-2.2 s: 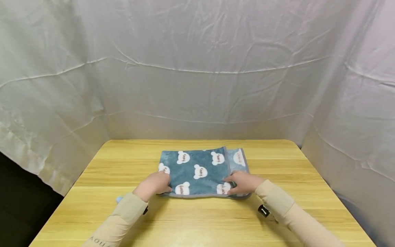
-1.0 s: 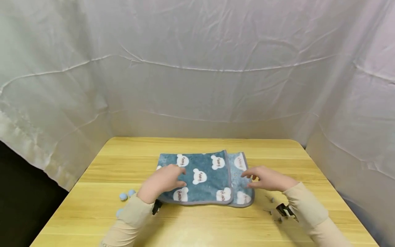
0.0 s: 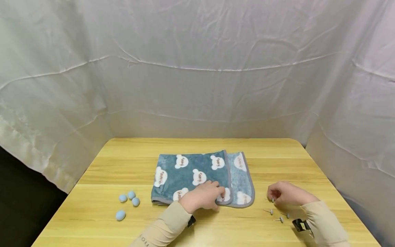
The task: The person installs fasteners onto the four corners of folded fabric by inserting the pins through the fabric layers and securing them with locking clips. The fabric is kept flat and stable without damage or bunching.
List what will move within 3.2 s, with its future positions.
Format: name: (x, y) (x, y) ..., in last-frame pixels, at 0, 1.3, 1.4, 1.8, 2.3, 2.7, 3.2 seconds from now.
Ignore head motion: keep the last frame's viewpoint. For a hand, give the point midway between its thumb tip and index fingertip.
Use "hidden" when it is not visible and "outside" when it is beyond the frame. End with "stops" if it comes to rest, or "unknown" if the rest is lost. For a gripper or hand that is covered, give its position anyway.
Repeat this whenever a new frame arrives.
gray-headed fastener pin: (273, 200) (264, 193) (260, 191) (242, 182) (218, 175) stops
left hand: (222, 205) (222, 190) (222, 187) (217, 172) (214, 164) stops
right hand: (275, 201) (266, 195) (262, 192) (242, 183) (219, 177) (217, 176) (219, 167)

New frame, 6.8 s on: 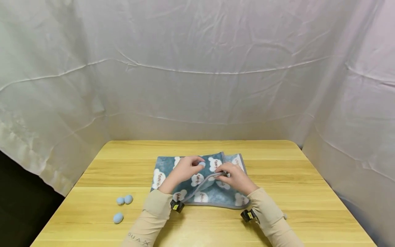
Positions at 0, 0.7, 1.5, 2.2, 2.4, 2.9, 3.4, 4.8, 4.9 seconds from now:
round light-blue locking cap: (202, 165) (211, 167) (212, 169) (214, 169) (214, 170) (215, 171) hidden hidden hidden
left hand: (206, 164) (212, 167) (214, 169) (215, 168) (212, 164) (216, 178) (208, 167) (208, 168) (215, 175)
right hand: (216, 176) (216, 177) (216, 176) (216, 176) (216, 176) (217, 176) (229, 169) (268, 201) (269, 204)

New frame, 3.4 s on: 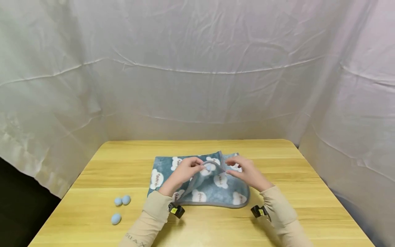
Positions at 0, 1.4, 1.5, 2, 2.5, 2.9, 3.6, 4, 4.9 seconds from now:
gray-headed fastener pin: hidden (266, 211) (266, 211) (266, 211) (266, 211) (265, 211) (261, 202) (248, 185) (226, 171)
left hand: (206, 166) (206, 168) (213, 174) (229, 201) (230, 205) (231, 202) (228, 185) (220, 170) (219, 165)
right hand: (227, 168) (265, 199) (266, 203) (267, 211) (266, 212) (266, 212) (263, 202) (249, 186) (226, 171)

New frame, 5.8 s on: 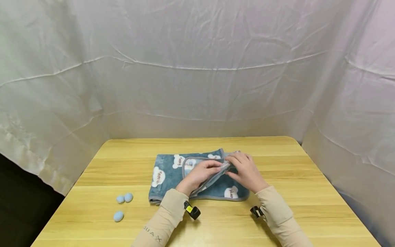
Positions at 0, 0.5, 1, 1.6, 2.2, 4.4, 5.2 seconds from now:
left hand: (224, 167) (224, 169) (225, 171) (224, 173) (225, 174) (133, 192) unknown

